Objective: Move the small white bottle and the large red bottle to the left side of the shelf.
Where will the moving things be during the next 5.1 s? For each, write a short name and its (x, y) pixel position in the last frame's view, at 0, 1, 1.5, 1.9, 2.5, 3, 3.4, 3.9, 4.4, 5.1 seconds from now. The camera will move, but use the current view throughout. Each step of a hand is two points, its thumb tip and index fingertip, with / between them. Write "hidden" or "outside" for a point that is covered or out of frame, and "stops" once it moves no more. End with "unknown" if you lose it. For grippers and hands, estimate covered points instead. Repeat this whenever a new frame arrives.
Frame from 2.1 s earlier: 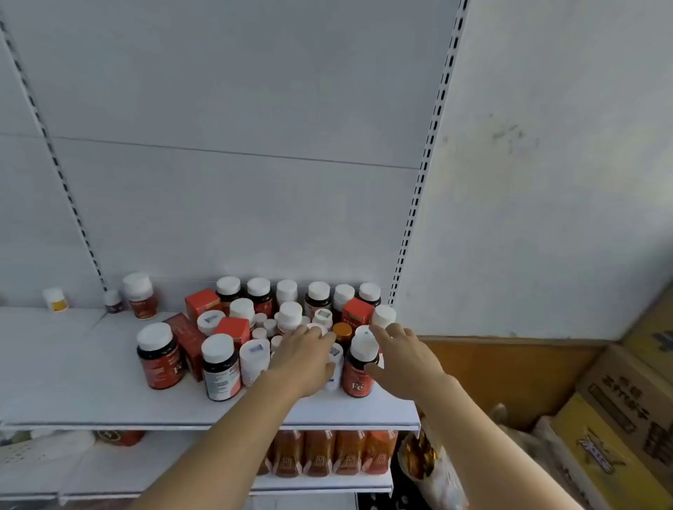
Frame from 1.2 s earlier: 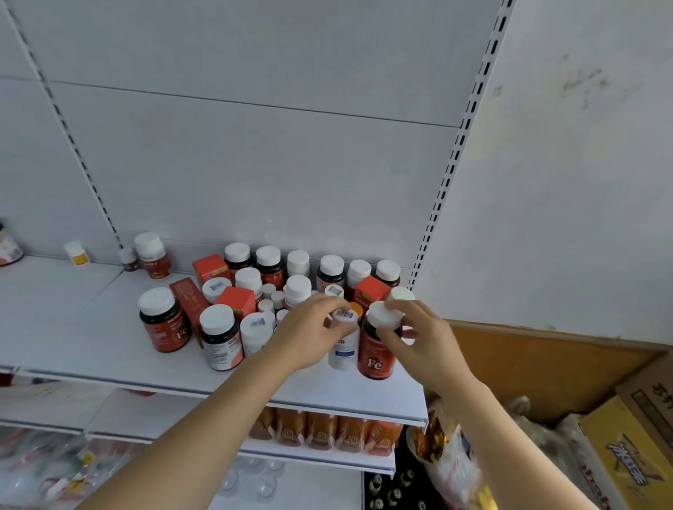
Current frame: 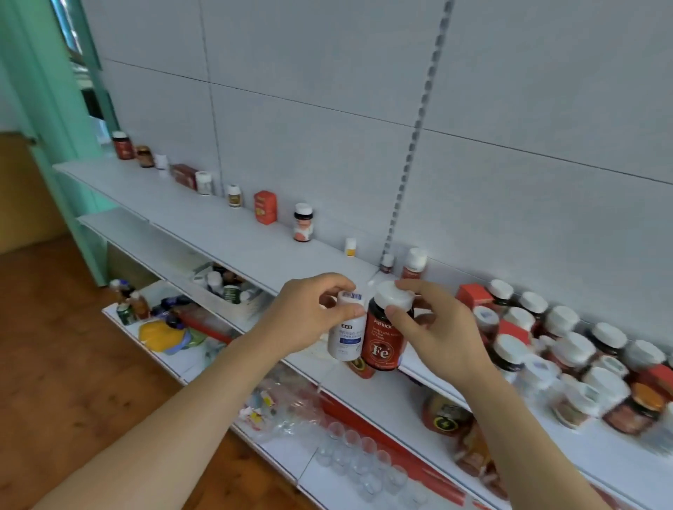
small white bottle with blue label: (347, 328) (141, 196) (85, 163) (109, 154) (145, 161) (162, 164) (164, 165) (163, 164) (156, 160) (146, 155)
large red Fe bottle with white cap: (386, 329) (159, 191) (98, 160) (118, 148) (128, 157) (136, 158) (141, 158) (140, 152) (115, 144) (104, 136)
left hand: (359, 307)/(356, 289) (144, 185)/(147, 178) (86, 151)/(93, 147) (111, 148)/(116, 144) (145, 157)/(150, 156) (158, 160)/(164, 161) (159, 161)/(164, 162) (159, 162)/(163, 157) (118, 139)/(123, 138) (89, 137)/(96, 136)
right hand: (392, 308)/(396, 285) (162, 187)/(162, 169) (102, 156)/(104, 144) (121, 147)/(124, 138) (133, 161)/(138, 154) (141, 163)/(146, 156) (146, 163)/(152, 156) (146, 158)/(152, 151) (123, 148)/(128, 142) (113, 139)/(121, 135)

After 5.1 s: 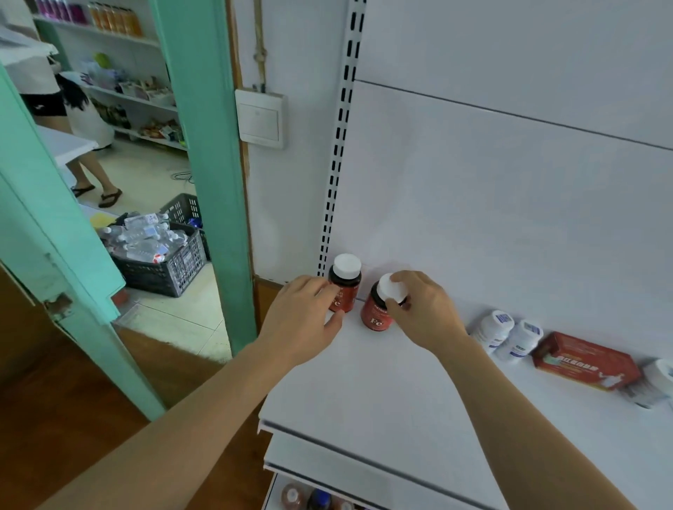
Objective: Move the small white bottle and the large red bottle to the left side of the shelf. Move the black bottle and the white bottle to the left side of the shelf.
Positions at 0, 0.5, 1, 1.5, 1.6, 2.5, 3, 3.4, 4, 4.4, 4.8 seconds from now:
large red Fe bottle with white cap: (383, 304) (371, 296) (368, 292) (362, 288) stops
left hand: (338, 310)/(332, 292) (328, 299)/(322, 287) (331, 296)/(325, 285) (424, 318)/(419, 296) (471, 344)/(463, 313) outside outside unknown
right hand: (393, 300)/(394, 279) (378, 288)/(379, 274) (379, 291)/(380, 274) (470, 343)/(500, 315) (524, 370)/(557, 342) unknown

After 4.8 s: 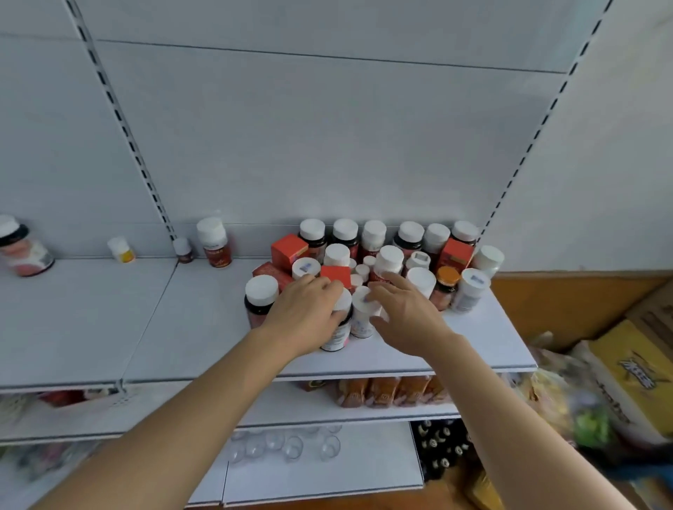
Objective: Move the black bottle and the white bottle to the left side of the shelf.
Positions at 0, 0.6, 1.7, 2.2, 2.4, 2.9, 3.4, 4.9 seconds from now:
black bottle with white and pink label: (338, 324) (344, 312) (124, 338) outside outside outside (54, 251) (61, 254)
white bottle with gray print: (363, 312) (383, 303) (141, 324) outside outside outside outside (23, 257)
left hand: (343, 307)/(332, 300) (342, 284)/(352, 262) (92, 307)/(108, 285) outside outside outside (11, 227)/(37, 217) (30, 235)/(41, 225)
right hand: (373, 315)/(369, 295) (387, 298)/(384, 278) (155, 312)/(150, 290) outside outside outside (23, 267)/(17, 247) (51, 265)/(44, 247)

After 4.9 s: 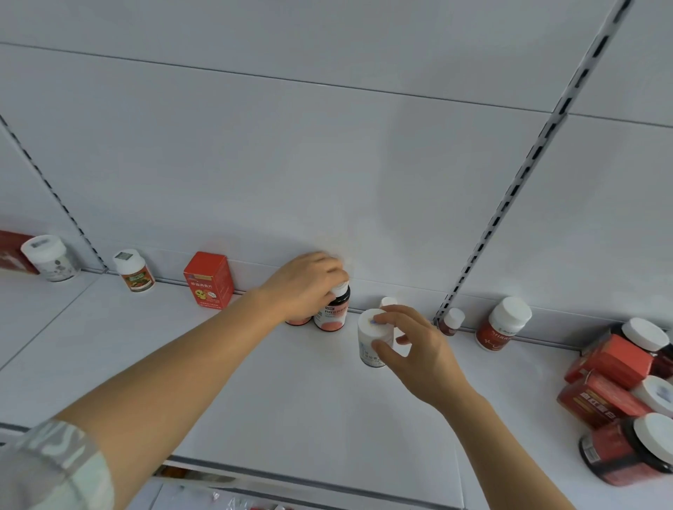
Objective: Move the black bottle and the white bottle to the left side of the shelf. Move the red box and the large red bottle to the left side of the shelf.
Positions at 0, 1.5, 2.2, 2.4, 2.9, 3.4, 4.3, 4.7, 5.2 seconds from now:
white bottle with gray print: (374, 338) (62, 293) (81, 264) stops
left hand: (330, 291)/(339, 281) outside outside outside outside/(2, 265) outside/(10, 252) (278, 489)/(297, 419) outside/(573, 509) (672, 491)/(665, 430)
right hand: (378, 342)/(374, 321) (50, 300)/(47, 278) (77, 266)/(76, 250) (81, 268)/(78, 252) (84, 274)/(77, 253) (65, 283)/(88, 264) outside outside outside

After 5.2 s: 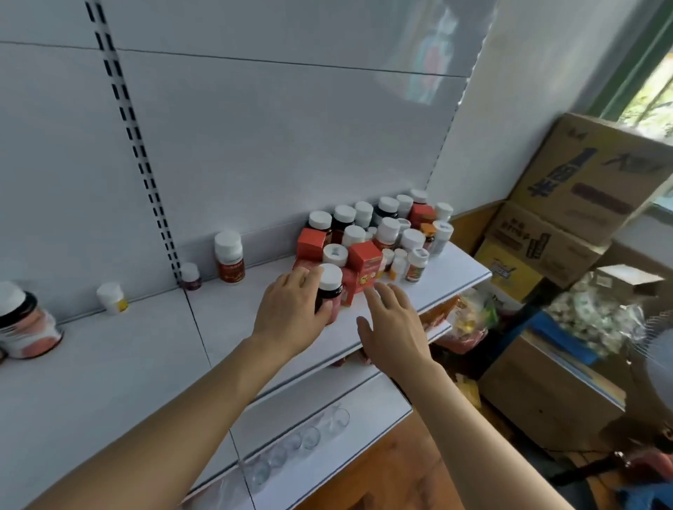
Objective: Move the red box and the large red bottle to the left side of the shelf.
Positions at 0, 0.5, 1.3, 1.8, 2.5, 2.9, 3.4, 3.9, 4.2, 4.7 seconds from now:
long red box: (345, 284) (321, 273) (298, 297) (290, 297) (183, 351) (1, 465) outside outside hidden hidden
large red Fe bottle with white cap: (328, 292) (322, 295) (272, 319) (262, 322) (121, 410) outside outside outside hidden hidden
left hand: (328, 302)/(318, 269) (332, 286)/(320, 269) (292, 297)/(265, 281) (271, 301)/(247, 279) (115, 371)/(46, 368) outside outside unknown
right hand: (359, 317)/(367, 285) (349, 294)/(345, 282) (312, 308)/(312, 291) (312, 298)/(304, 281) (216, 335)/(196, 317) (54, 444)/(30, 417) outside outside unknown

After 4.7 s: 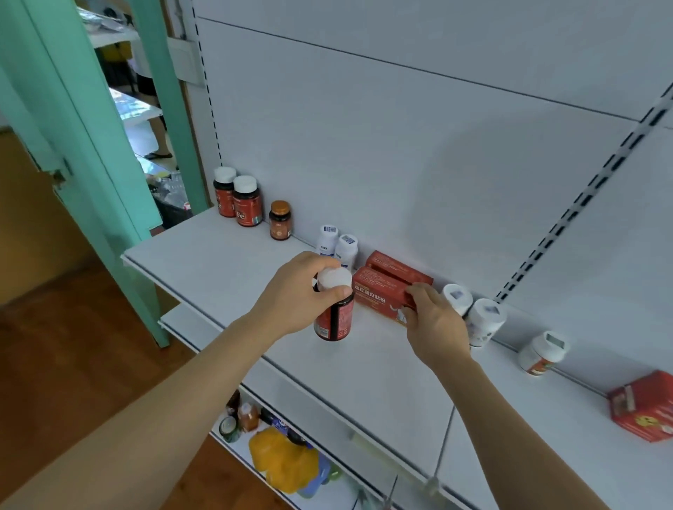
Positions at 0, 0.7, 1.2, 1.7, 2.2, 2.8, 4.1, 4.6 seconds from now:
large red Fe bottle with white cap: (333, 305) (298, 252) (264, 234) (262, 235) (282, 238) (229, 210) (148, 165) (150, 166)
left hand: (347, 287)/(341, 263) (338, 257)/(340, 237) (326, 241)/(332, 227) (322, 235)/(343, 226) (337, 224)/(353, 220) (280, 212)/(291, 200) (182, 187)/(194, 170) (185, 188)/(196, 172)
right hand: (408, 307)/(410, 291) (406, 304)/(415, 301) (329, 272)/(340, 258) (313, 275)/(343, 254) (332, 258)/(364, 229) (287, 225)/(296, 209) (203, 192)/(211, 183) (202, 195)/(209, 185)

